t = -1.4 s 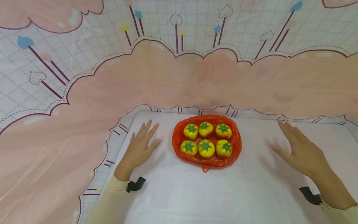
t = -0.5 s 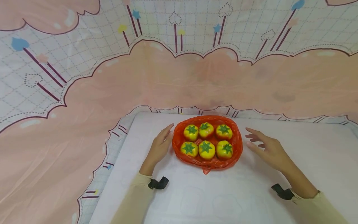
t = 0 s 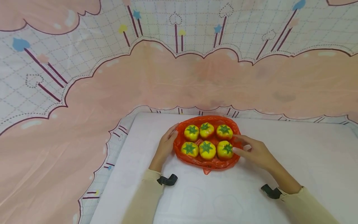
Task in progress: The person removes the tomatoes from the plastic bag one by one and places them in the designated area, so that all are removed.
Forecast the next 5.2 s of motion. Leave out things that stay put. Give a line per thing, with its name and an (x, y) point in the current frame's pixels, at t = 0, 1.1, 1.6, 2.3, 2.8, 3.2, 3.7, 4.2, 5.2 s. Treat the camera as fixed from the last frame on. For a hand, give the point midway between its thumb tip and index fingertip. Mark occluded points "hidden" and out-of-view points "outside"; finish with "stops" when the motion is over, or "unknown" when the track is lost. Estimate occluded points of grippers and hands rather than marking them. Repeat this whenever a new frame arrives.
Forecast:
yellow-red tomato: (225, 150) (225, 150) (225, 148) (225, 148) (226, 148) (229, 147) (235, 144) (240, 141) (253, 136)
right hand: (229, 143) (223, 148) (221, 146) (221, 145) (223, 144) (225, 143) (231, 141) (237, 138) (251, 133)

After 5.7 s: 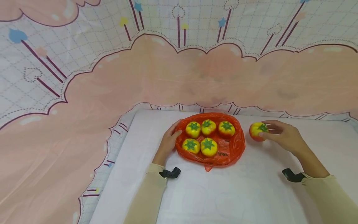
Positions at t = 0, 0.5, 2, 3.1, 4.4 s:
right hand: (257, 128) (257, 128) (258, 127) (261, 125) (264, 123)

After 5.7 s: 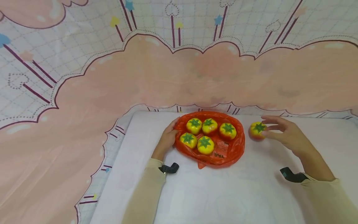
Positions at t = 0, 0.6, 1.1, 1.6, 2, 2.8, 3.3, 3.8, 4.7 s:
right hand: (257, 124) (240, 128) (218, 132) (206, 133) (200, 134) (196, 140) (196, 145) (197, 145) (200, 143)

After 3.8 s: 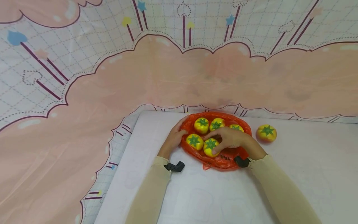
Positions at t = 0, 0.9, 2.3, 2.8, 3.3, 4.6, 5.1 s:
yellow-red tomato: (211, 147) (214, 145) (231, 146) (242, 144) (253, 142) (288, 142) (293, 142)
right hand: (203, 146) (207, 144) (224, 142) (235, 141) (246, 139) (283, 136) (288, 136)

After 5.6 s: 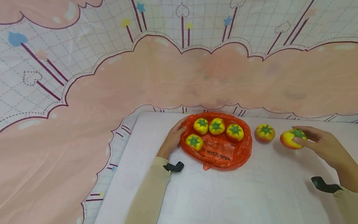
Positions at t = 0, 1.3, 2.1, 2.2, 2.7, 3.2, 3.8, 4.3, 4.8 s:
yellow-red tomato: (293, 139) (289, 136) stops
right hand: (288, 133) (286, 130) (286, 130) (286, 130) (288, 130) (299, 123) (266, 122) (237, 126) (218, 131)

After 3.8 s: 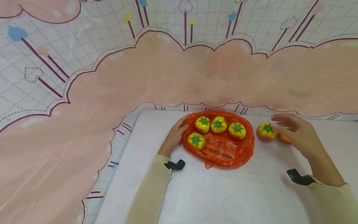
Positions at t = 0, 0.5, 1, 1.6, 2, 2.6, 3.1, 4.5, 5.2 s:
right hand: (269, 120) (240, 125) (220, 129) (201, 132) (195, 133) (190, 137) (187, 138) (190, 139) (195, 135)

